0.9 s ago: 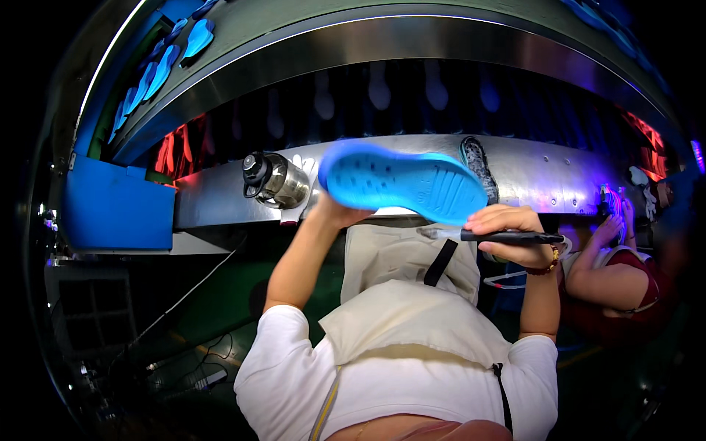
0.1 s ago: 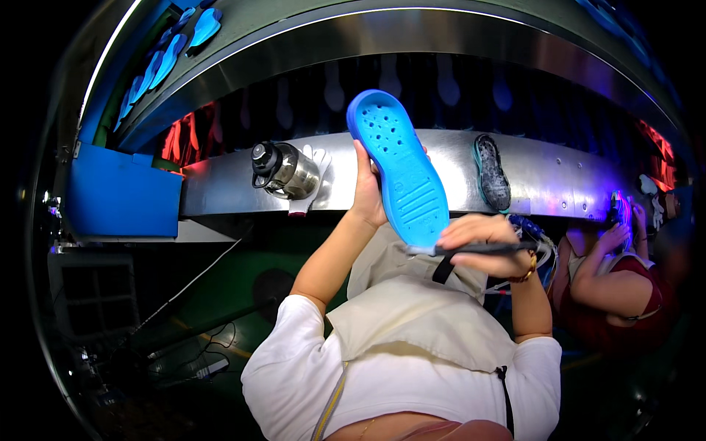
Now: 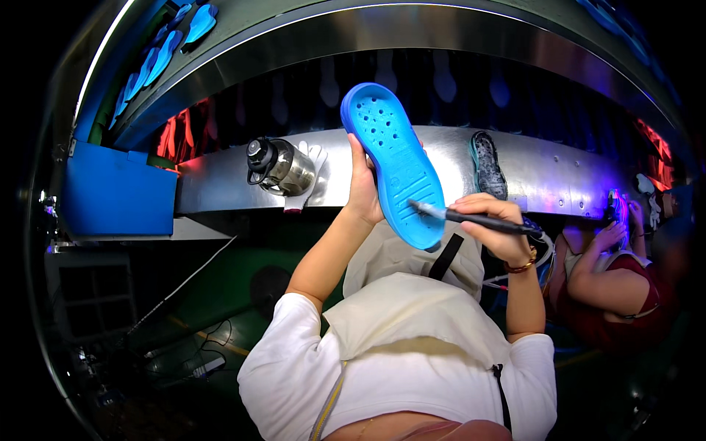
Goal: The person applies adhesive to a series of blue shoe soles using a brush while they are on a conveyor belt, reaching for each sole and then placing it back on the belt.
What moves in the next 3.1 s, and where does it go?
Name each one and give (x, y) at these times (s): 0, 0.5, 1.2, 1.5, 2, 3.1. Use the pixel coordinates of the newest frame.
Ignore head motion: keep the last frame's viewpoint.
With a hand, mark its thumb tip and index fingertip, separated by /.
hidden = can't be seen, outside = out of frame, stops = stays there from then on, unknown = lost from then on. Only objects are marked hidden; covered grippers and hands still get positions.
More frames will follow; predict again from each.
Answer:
blue shoe sole: (396, 165) (436, 133) (459, 164) (454, 200) (435, 197) (232, 2)
black-handled glue brush: (477, 219) (462, 214) (479, 224) (489, 231) (501, 223) (512, 200)
left hand: (344, 135)/(406, 128) (382, 149)/(428, 139) (413, 143)/(448, 158) (431, 178)/(442, 196) (408, 177)/(425, 186) outside
right hand: (459, 238)/(452, 221) (456, 223)/(449, 207) (460, 244)/(451, 229) (476, 246)/(464, 234) (490, 233)/(481, 217) (523, 198)/(512, 187)

